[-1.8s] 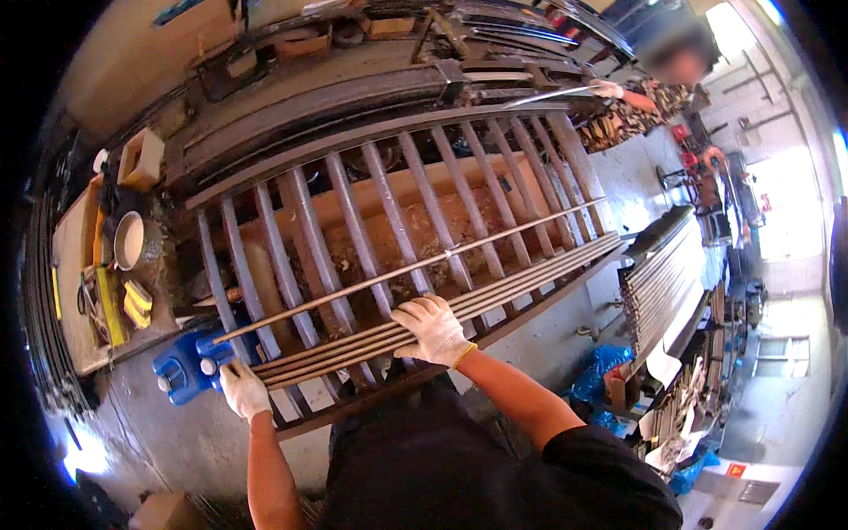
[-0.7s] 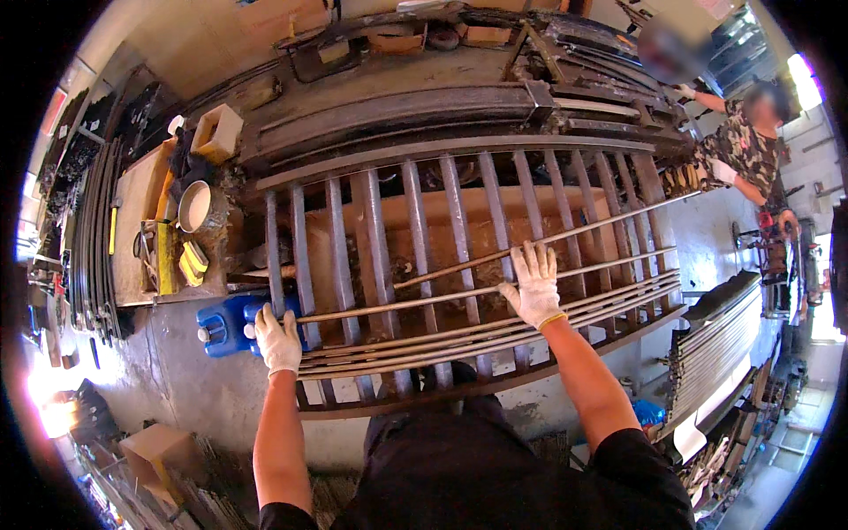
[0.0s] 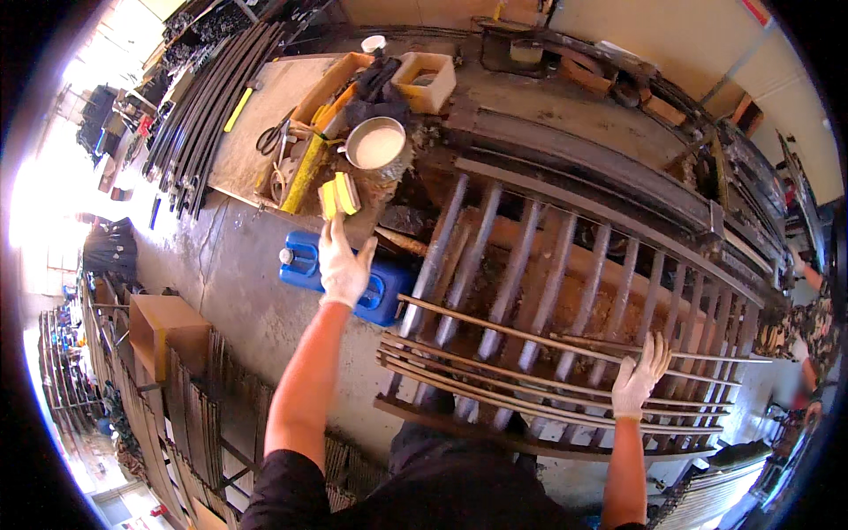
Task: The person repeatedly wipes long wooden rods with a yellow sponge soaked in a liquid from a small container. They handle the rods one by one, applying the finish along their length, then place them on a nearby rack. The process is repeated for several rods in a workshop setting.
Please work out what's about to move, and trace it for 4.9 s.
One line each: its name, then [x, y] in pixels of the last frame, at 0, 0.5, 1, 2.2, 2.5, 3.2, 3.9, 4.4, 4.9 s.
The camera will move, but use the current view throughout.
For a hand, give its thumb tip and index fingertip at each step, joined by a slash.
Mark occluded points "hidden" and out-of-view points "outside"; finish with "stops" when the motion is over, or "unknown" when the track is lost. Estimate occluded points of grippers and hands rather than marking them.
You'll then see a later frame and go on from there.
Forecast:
yellow sponge: [339, 196] [361, 207] [365, 128] [368, 140] [368, 143] [356, 122] [560, 331] [594, 383] [633, 426]
bundle of long rods: [543, 395] [543, 395] [543, 395] [543, 395] [543, 395] [543, 395] [543, 395] [568, 408] [572, 410]
left hand: [372, 243]/[338, 214] [370, 234]/[350, 181] [346, 148]/[345, 144] [360, 150]/[361, 151] [359, 150]/[359, 150] [357, 149]/[357, 150] [356, 260]/[348, 243] [398, 327]/[368, 315] [398, 319]/[376, 302]
right hand: [629, 355]/[648, 333] [382, 259]/[403, 234] [371, 136]/[397, 128] [364, 139]/[388, 127] [369, 141]/[390, 135] [360, 128]/[378, 119] [565, 345]/[582, 317] [597, 392]/[602, 373] [631, 432]/[643, 425]

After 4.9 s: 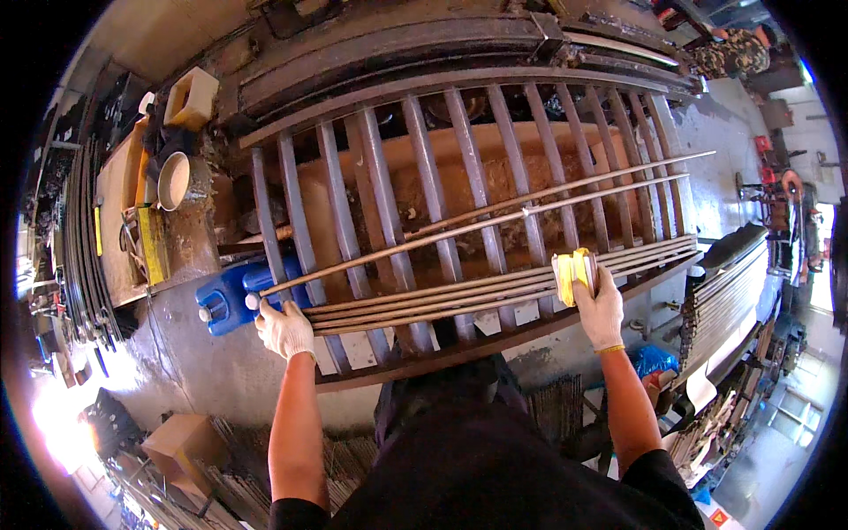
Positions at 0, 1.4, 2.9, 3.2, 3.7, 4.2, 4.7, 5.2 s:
yellow sponge: [574, 276] [700, 241] [666, 255] [704, 231] [524, 294] [465, 301] [696, 245] [631, 267]
bundle of long rods: [510, 289] [563, 303] [553, 293] [549, 297] [492, 292] [514, 290] [558, 300] [510, 291]
left hand: [286, 305]/[262, 303] [254, 328]/[240, 326] [259, 320]/[239, 311] [259, 316]/[245, 318] [295, 309]/[267, 302] [279, 318]/[256, 307] [253, 322]/[236, 316] [289, 317]/[266, 312]
right hand: [577, 282]/[589, 267] [700, 247]/[709, 238] [667, 265]/[677, 252] [700, 239]/[709, 233] [519, 301]/[538, 285] [466, 317]/[480, 292] [694, 252]/[705, 244] [631, 272]/[643, 260]

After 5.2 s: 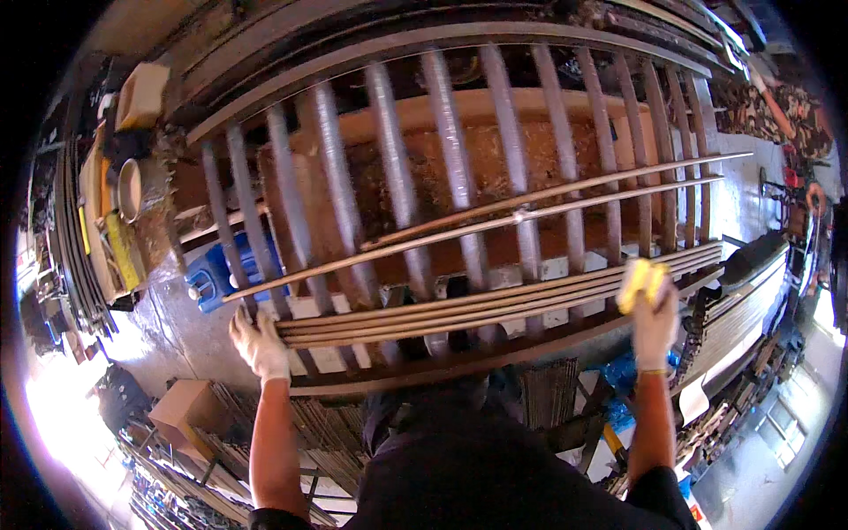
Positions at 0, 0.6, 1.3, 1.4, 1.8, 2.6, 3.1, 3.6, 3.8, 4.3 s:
yellow sponge: [643, 285] [384, 320] [725, 253] [728, 245] [569, 301] [604, 290] [726, 249] [536, 298] [376, 325] [575, 296]
bundle of long rods: [493, 306] [499, 298] [527, 310] [522, 305] [489, 295] [522, 294] [525, 306] [488, 295] [485, 296] [518, 297]
left hand: [260, 314]/[238, 308] [258, 306]/[234, 298] [235, 308]/[216, 314] [237, 314]/[221, 316] [258, 300]/[229, 297] [245, 309]/[220, 301] [233, 313]/[209, 315] [261, 304]/[228, 301] [264, 308]/[233, 304] [243, 314]/[222, 305]
right hand: [642, 292]/[658, 277] [391, 336]/[408, 309] [724, 259]/[734, 257] [723, 254]/[734, 251] [569, 309]/[591, 291] [598, 303]/[619, 284] [725, 256]/[734, 250] [537, 309]/[560, 288] [377, 339]/[396, 317] [569, 309]/[588, 289]

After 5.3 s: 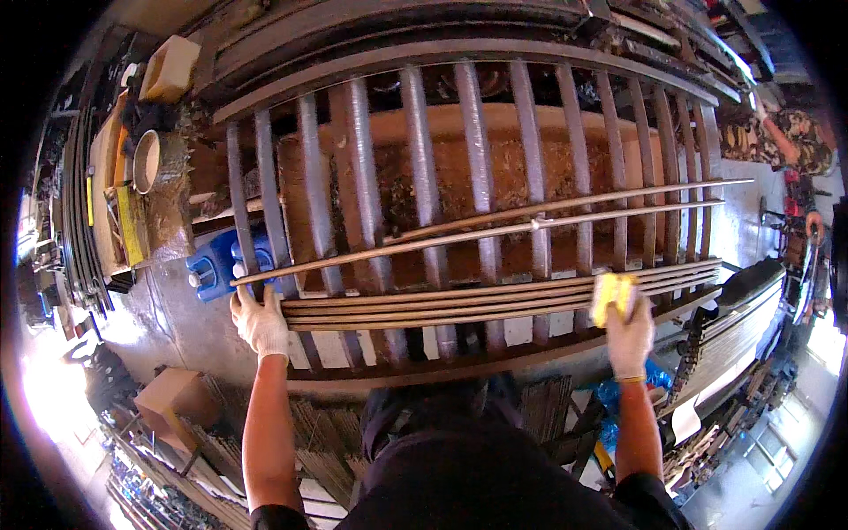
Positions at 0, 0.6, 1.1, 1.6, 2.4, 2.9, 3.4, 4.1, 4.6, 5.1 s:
yellow sponge: [612, 297] [310, 317] [678, 288] [716, 267] [318, 307] [683, 279] [714, 264] [315, 314] [628, 292] [728, 263]
bundle of long rods: [497, 302] [496, 304] [533, 315] [511, 321] [496, 297] [527, 306] [511, 317] [488, 299] [525, 303] [527, 320]
left hand: [268, 290]/[238, 282] [266, 295]/[242, 284] [240, 297]/[224, 285] [238, 315]/[225, 302] [260, 284]/[242, 272] [238, 292]/[219, 284] [242, 311]/[226, 301] [272, 292]/[248, 285] [250, 297]/[233, 286] [239, 297]/[220, 298]
right hand: [616, 303]/[634, 290] [322, 333]/[336, 310] [676, 300]/[691, 290] [714, 273]/[726, 272] [328, 321]/[348, 306] [679, 292]/[695, 282] [711, 268]/[724, 266] [326, 331]/[343, 311] [625, 304]/[643, 292] [722, 268]/[733, 265]

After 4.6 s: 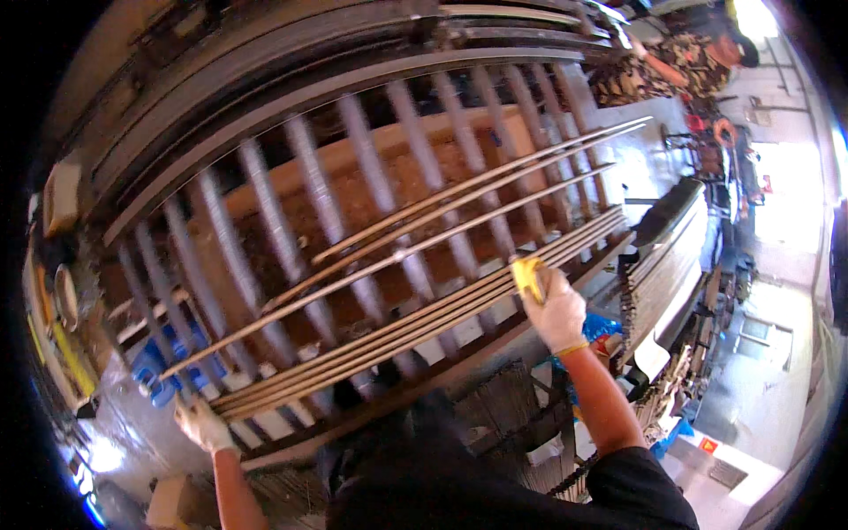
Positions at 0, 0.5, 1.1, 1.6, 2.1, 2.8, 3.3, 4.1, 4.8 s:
yellow sponge: [527, 277] [633, 204] [346, 361] [389, 339] [628, 209] [431, 317] [248, 381] [626, 194] [136, 376]
bundle of long rods: [437, 317] [448, 329] [398, 324] [421, 314] [451, 316] [392, 318] [394, 313] [445, 311] [341, 357]
left hand: [192, 396]/[175, 391] [182, 400]/[169, 405] [201, 376]/[177, 377] [194, 382]/[174, 379] [179, 392]/[163, 391] [193, 368]/[172, 369] [192, 370]/[173, 369] [173, 386]/[160, 389] [200, 379]/[181, 376]
right hand: [528, 290]/[544, 271] [628, 213]/[640, 205] [358, 366]/[378, 336] [398, 347]/[412, 320] [627, 222]/[640, 216] [442, 322]/[461, 291] [269, 384]/[278, 360] [631, 204]/[639, 196] [150, 362]/[158, 353]

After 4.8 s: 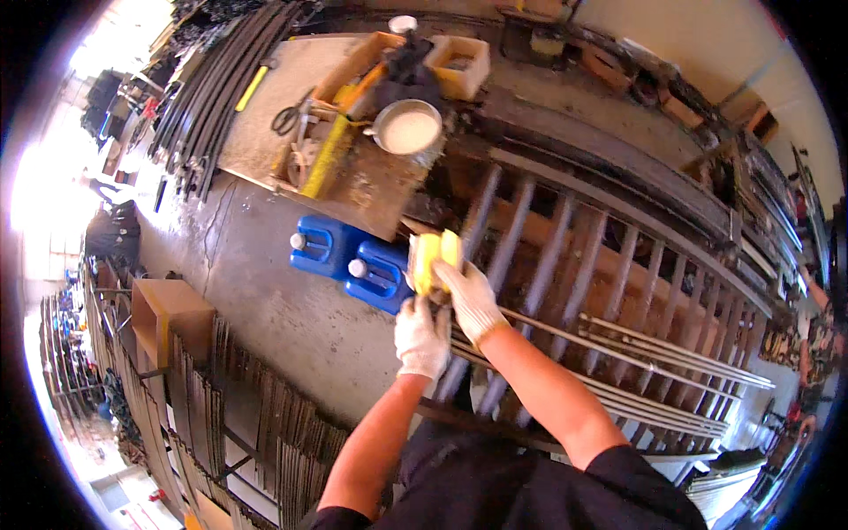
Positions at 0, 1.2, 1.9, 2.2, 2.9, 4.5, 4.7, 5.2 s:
yellow sponge: [435, 261] [382, 185] hidden hidden hidden hidden hidden hidden
bundle of long rods: [590, 396] [664, 457] outside outside outside stops
left hand: [441, 313]/[423, 293] [321, 359]/[314, 347] [367, 399]/[364, 386] [435, 434]/[433, 418] [607, 514]/[597, 510] outside outside [604, 513]/[601, 514]
right hand: [441, 264]/[437, 263] [642, 434]/[637, 425] [625, 523]/[625, 514] outside/[625, 526] outside/[684, 528] outside outside outside

